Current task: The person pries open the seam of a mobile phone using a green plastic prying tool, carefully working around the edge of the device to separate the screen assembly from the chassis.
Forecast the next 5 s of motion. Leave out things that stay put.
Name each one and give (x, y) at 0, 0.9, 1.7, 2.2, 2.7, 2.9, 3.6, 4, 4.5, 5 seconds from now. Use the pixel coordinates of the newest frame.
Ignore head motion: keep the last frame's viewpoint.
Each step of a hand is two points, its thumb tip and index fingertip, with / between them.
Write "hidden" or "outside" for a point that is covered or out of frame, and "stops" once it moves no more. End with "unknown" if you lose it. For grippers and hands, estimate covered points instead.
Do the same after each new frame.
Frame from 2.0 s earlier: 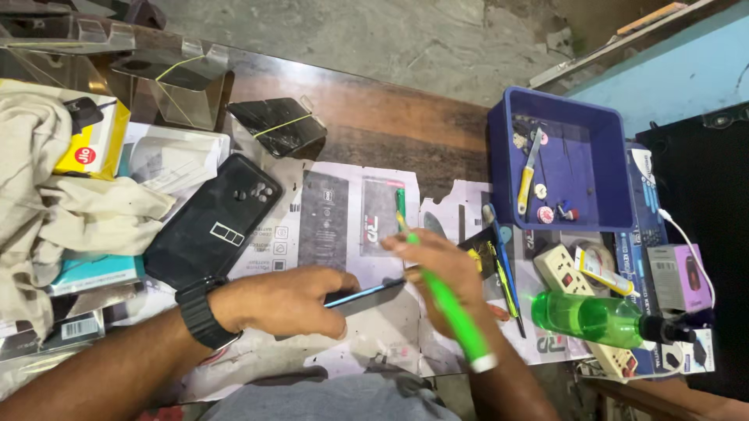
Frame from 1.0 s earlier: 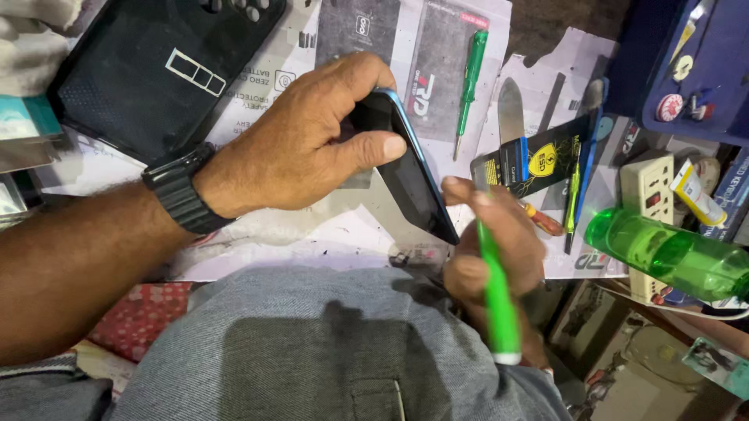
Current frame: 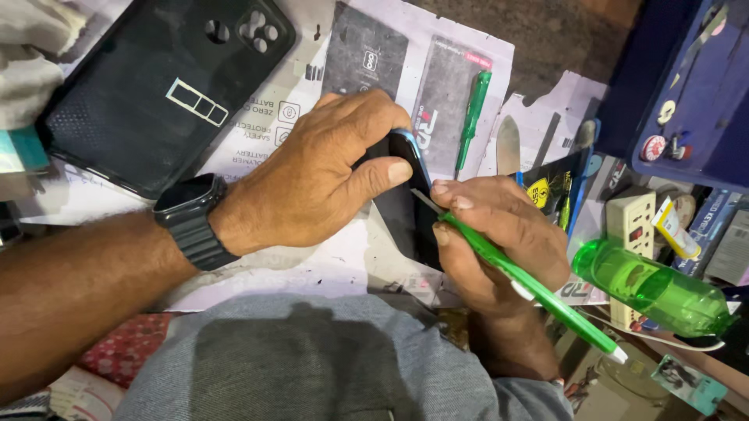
blue-edged smartphone: (410, 205) (407, 202) (400, 197) (406, 200) (402, 201) (404, 202) (411, 224) stops
green-handled blade tool: (521, 278) (529, 242) (502, 253) (519, 253) (511, 253) (515, 247) (511, 275) (506, 288) stops
left hand: (411, 171)/(406, 147) (404, 166)/(404, 138) (404, 163)/(398, 136) (406, 169)/(402, 148) (405, 170)/(405, 149) (403, 170)/(408, 147) (410, 190)/(427, 169) (408, 199)/(427, 181) stops
right hand: (437, 214)/(455, 204) (462, 187)/(478, 182) (439, 196)/(460, 190) (453, 199)/(476, 188) (450, 193)/(470, 186) (449, 196)/(469, 187) (446, 224)/(476, 221) stops

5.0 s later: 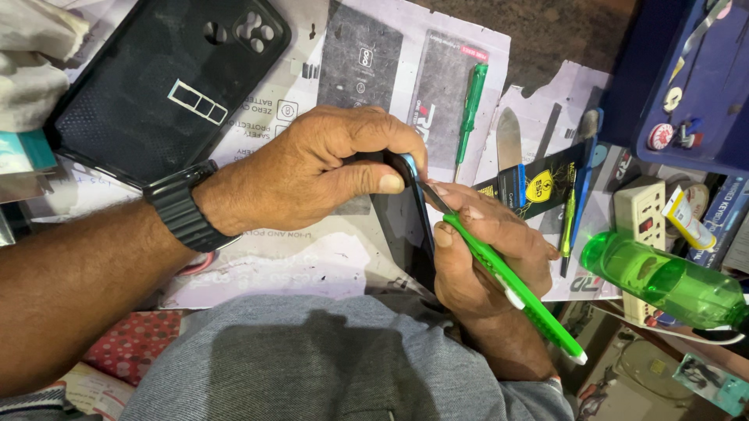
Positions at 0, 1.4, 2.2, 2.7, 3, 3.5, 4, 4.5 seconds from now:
blue-edged smartphone: (405, 220) (426, 181) (477, 172) (417, 216) (381, 194) (400, 182) (387, 201) (396, 204)
green-handled blade tool: (503, 275) (580, 285) (587, 265) (521, 241) (466, 277) (445, 291) (481, 297) (475, 308)
left hand: (400, 190)/(419, 173) (393, 160)/(399, 141) (403, 173)/(408, 147) (419, 257)/(447, 186) (419, 207)/(404, 88) (398, 181)/(404, 107) (373, 185)/(411, 118) (378, 196)/(421, 123)
right hand: (443, 218)/(470, 216) (552, 248)/(588, 217) (528, 201)/(588, 179) (427, 221)/(464, 179) (393, 242)/(448, 198) (398, 252)/(433, 229) (440, 254)/(465, 221) (408, 269)/(428, 252)

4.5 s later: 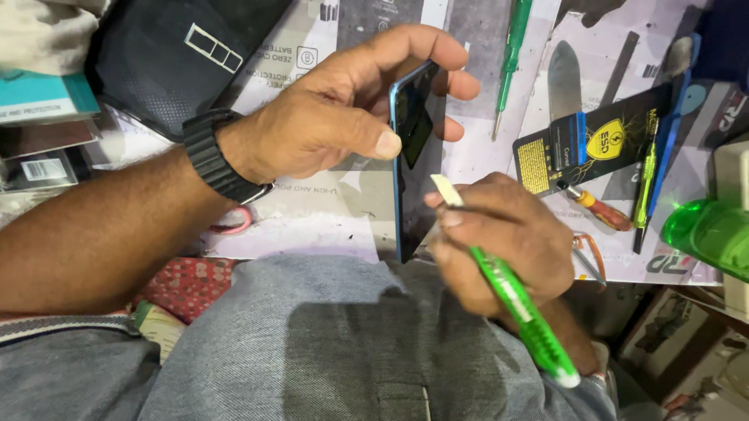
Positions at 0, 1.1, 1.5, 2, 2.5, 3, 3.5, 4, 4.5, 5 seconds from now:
blue-edged smartphone: (417, 158) (422, 152) (424, 152) (425, 147) (432, 138) (430, 135) (431, 133) (432, 139) (430, 147) (435, 150)
left hand: (392, 147)/(452, 61) (403, 147)/(442, 56) (402, 154)/(440, 60) (405, 155)/(444, 58) (414, 149)/(439, 53) (411, 145)/(434, 50) (412, 149)/(432, 54) (405, 175)/(433, 67) (399, 191)/(432, 83) (390, 200)/(441, 96)
right hand: (432, 234)/(451, 214) (445, 218)/(471, 208) (448, 219)/(478, 210) (441, 211)/(475, 207) (438, 209)/(473, 208) (439, 222)/(472, 219) (439, 217)/(475, 213) (440, 212)/(479, 207) (427, 219)/(471, 210) (417, 210)/(458, 202)

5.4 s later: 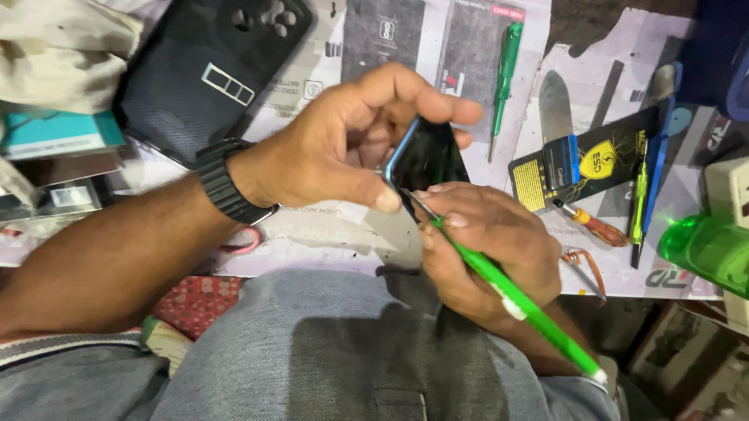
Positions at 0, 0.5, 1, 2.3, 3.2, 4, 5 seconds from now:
green-handled blade tool: (503, 285) (523, 282) (514, 281) (495, 298) (496, 290) (498, 292) (509, 288)
left hand: (396, 207)/(433, 120) (395, 161)/(420, 99) (389, 163)/(420, 104) (391, 162)/(418, 103) (396, 152)/(423, 103) (395, 150)/(422, 106) (390, 146)/(422, 102)
right hand: (423, 229)/(461, 219) (448, 229)/(483, 225) (432, 223)/(470, 219) (425, 229)/(454, 221) (423, 218)/(453, 212) (429, 222)/(459, 218) (435, 228)/(465, 220)

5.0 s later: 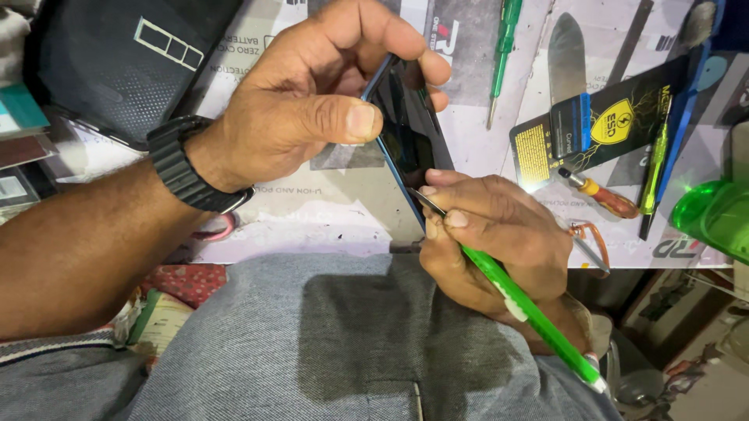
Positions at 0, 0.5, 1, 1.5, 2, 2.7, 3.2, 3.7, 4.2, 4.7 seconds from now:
blue-edged smartphone: (408, 134) (400, 136) (403, 138) (400, 140) hidden hidden (397, 135) (395, 149) (373, 174) (373, 176)
green-handled blade tool: (509, 291) (505, 295) (521, 301) (525, 304) (523, 308) (530, 306) (512, 331) (551, 308) (524, 251) (522, 248)
left hand: (365, 123)/(407, 63) (356, 116)/(398, 64) (346, 108)/(381, 68) (343, 103)/(378, 68) unknown
right hand: (425, 216)/(458, 212) (420, 218)/(452, 218) (450, 256)/(451, 237) (445, 264)/(454, 240) (455, 259)/(455, 247) (450, 258)/(465, 249) (437, 266)/(442, 253) (439, 254)/(470, 249) (416, 200)/(452, 191) (413, 197)/(451, 186)

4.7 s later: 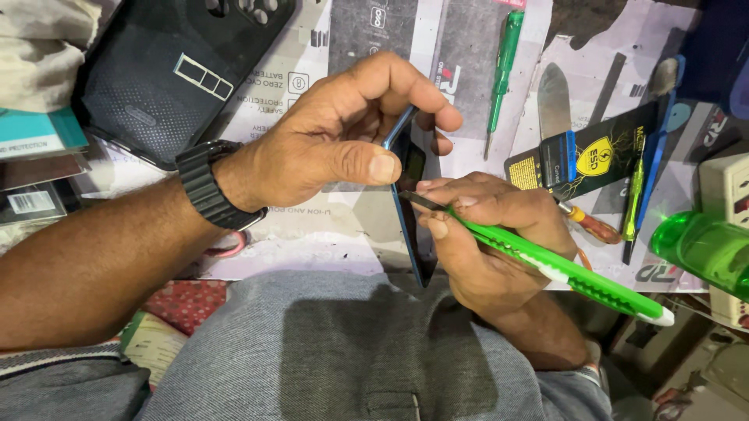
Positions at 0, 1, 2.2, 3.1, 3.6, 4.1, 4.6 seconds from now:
green-handled blade tool: (538, 257) (537, 252) (537, 254) (531, 266) (519, 287) (528, 271) (530, 274)

